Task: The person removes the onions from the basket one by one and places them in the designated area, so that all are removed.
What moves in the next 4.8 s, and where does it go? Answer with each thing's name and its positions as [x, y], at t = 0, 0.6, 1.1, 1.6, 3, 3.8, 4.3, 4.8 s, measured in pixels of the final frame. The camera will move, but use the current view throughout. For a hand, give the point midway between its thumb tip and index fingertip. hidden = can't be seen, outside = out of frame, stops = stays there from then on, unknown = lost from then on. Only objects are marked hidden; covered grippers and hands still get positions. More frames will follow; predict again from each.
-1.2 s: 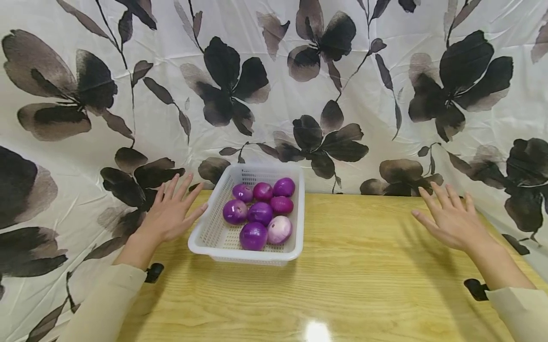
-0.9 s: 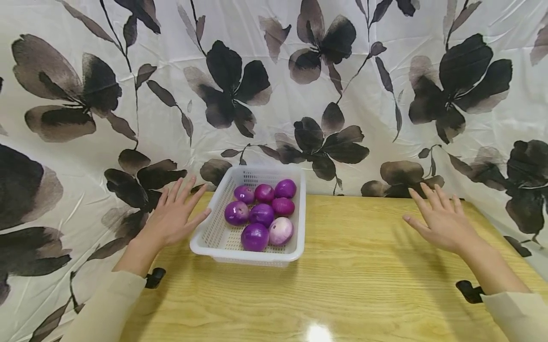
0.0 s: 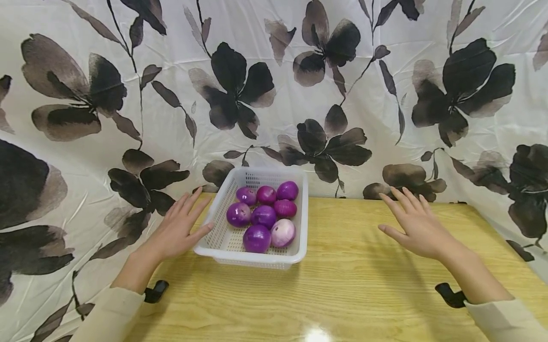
left hand: [205, 210] [212, 217] [218, 223] [217, 224] stops
right hand: [369, 209] [349, 213] [327, 215] [306, 216] [257, 230] [249, 236] [246, 239] [246, 240]

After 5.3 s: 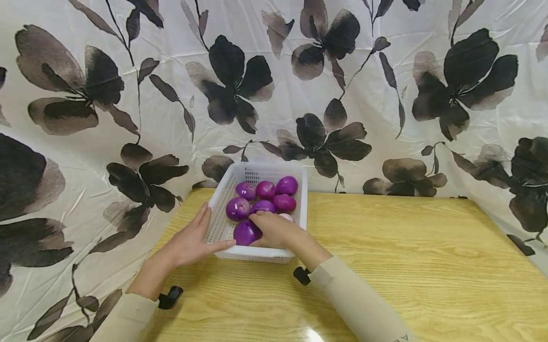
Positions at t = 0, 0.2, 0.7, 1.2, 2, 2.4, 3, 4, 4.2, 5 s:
large purple onion: [247, 233] [246, 228] [251, 214] [267, 209] [291, 201] [305, 196] [323, 194] [329, 197] stops
right hand: [241, 231] [239, 227] [245, 213] [261, 209] [286, 202] [298, 197] [314, 195] [320, 198] stops

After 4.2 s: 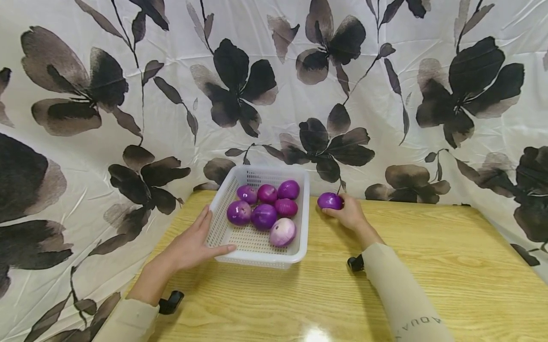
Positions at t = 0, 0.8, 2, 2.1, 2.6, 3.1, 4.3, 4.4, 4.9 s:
right hand: [322, 203] [321, 202] [328, 201] [329, 201] [334, 202] [329, 212] [299, 224] [296, 223] [283, 221]

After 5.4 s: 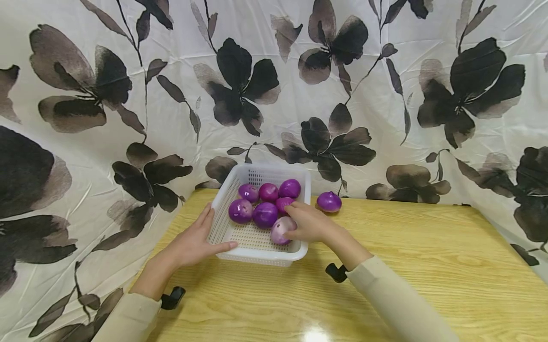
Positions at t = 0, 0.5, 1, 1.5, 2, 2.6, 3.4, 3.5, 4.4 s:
pale pink-white onion: [283, 231] [282, 231] [281, 231] [276, 226] [278, 216] [290, 212] [307, 210] [311, 210] [342, 214]
right hand: [274, 221] [271, 226] [273, 233] [266, 226] [269, 213] [279, 209] [297, 207] [299, 206] [331, 210]

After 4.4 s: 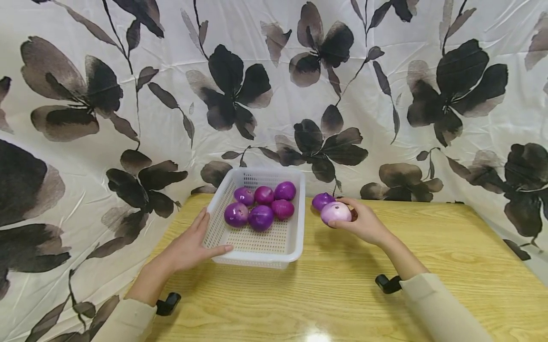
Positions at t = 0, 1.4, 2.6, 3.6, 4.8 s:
pale pink-white onion: [336, 215] [352, 205] stops
right hand: [324, 211] [345, 203] [343, 203] [351, 205] [324, 209]

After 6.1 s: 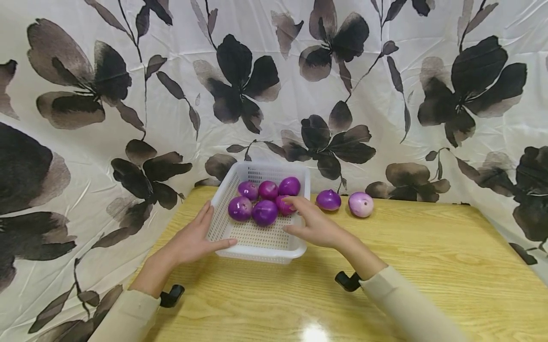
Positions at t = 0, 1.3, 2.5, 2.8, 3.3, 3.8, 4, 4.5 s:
dark purple onion: [265, 213] [263, 213] [259, 222] [258, 221] [260, 222] [265, 221] [271, 220] [286, 216]
right hand: [275, 213] [253, 210] [251, 219] [250, 220] [251, 219] [257, 219] [263, 218] [279, 213]

